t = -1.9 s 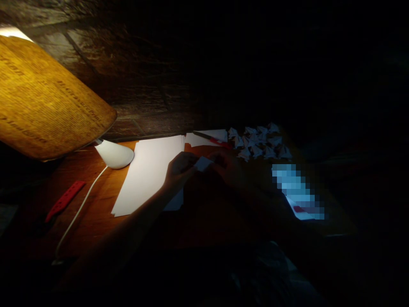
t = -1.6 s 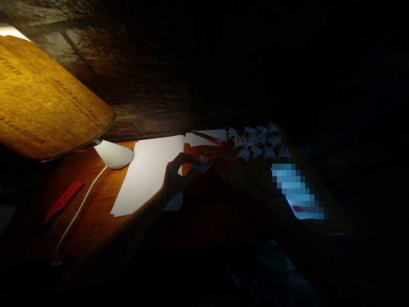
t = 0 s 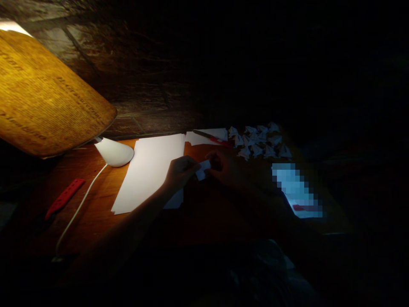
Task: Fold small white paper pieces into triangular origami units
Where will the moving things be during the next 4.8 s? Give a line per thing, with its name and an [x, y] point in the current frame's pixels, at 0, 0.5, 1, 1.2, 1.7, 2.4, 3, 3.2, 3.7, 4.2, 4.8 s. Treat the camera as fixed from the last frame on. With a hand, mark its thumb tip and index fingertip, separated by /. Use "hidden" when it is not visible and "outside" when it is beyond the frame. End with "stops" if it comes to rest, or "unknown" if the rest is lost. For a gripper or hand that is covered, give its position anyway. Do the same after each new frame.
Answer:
small folded white paper piece: [202, 170] [202, 169] [199, 169] [200, 171] [200, 174] [208, 169] [209, 169] [210, 171] [212, 175] stops
left hand: [201, 167]/[196, 168] [200, 166]/[196, 167] [201, 168]/[195, 172] [204, 171]/[197, 174] [204, 171]/[204, 166] [206, 177]/[210, 178] [203, 178]/[214, 176] [205, 180]/[216, 178] [206, 184]/[215, 182] stops
right hand: [205, 172]/[206, 159] [207, 174]/[207, 162] [202, 173]/[205, 173] [203, 175]/[209, 177] [202, 175]/[205, 171] [215, 174]/[210, 168] [216, 172]/[213, 171] [216, 168]/[213, 169] [216, 166]/[217, 168] stops

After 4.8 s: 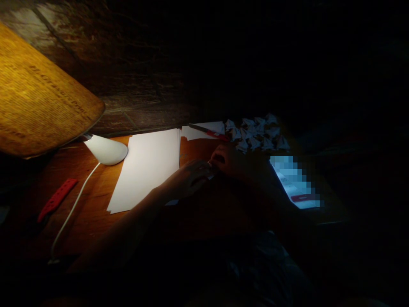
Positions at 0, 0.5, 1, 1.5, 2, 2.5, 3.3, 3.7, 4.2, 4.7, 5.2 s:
left hand: [204, 179]/[214, 179] [204, 179]/[212, 179] [204, 179]/[213, 178] [204, 179]/[215, 177] [205, 180]/[213, 179] [205, 179]/[215, 177] [205, 181]/[215, 172] [204, 181]/[214, 171] [203, 181]/[213, 170] [204, 180]/[212, 170] [204, 180]/[213, 167]

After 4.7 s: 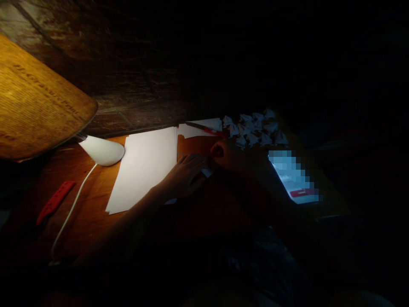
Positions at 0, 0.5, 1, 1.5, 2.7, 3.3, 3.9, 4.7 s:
small folded white paper piece: [207, 171] [206, 170] [206, 172] [208, 171] [199, 173] stops
left hand: [202, 178]/[210, 168] [202, 178]/[211, 164] [202, 178]/[210, 166] [204, 179]/[209, 168] [194, 167]/[198, 167] [194, 172]/[198, 168] [195, 163]/[197, 167] [196, 164]/[195, 165]
right hand: [215, 160]/[211, 154] [214, 160]/[211, 154] [214, 161]/[210, 155] [213, 159]/[209, 156] [202, 171]/[201, 171] [204, 172]/[203, 174] stops

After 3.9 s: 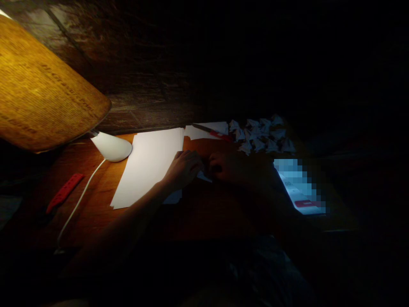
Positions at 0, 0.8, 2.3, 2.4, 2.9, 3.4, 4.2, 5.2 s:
left hand: [200, 165]/[201, 169] [200, 166]/[199, 167] [198, 167]/[198, 167] [198, 167]/[198, 166] [199, 167]/[197, 167] [199, 167]/[202, 165] [187, 169]/[200, 172] [186, 168]/[198, 173]

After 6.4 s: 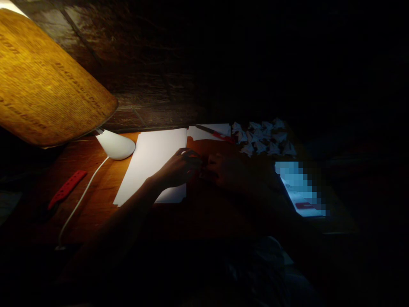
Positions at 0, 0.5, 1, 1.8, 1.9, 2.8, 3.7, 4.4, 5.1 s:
small folded white paper piece: [203, 175] [204, 175] [206, 174] [205, 165] [205, 163] [208, 164] stops
left hand: [191, 168]/[200, 172] [196, 168]/[202, 169] [202, 171]/[206, 163] [203, 161]/[199, 159] [202, 160]/[199, 160] [202, 172]/[213, 170] stops
right hand: [201, 176]/[204, 173] [209, 173]/[209, 163] [212, 169]/[210, 164] [209, 164]/[210, 153] [210, 164]/[209, 154] [213, 162]/[211, 160] [212, 163]/[211, 161] [220, 164]/[213, 166] [221, 166]/[215, 170]

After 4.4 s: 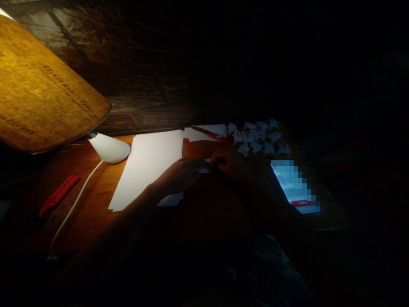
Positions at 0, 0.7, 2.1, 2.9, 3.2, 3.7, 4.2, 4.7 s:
right hand: [217, 164]/[210, 167] [218, 166]/[212, 171] [221, 170]/[212, 171] [219, 171]/[215, 172] [217, 174]/[215, 175] [218, 172]/[213, 174] [215, 168]/[213, 169] [213, 167]/[209, 163]

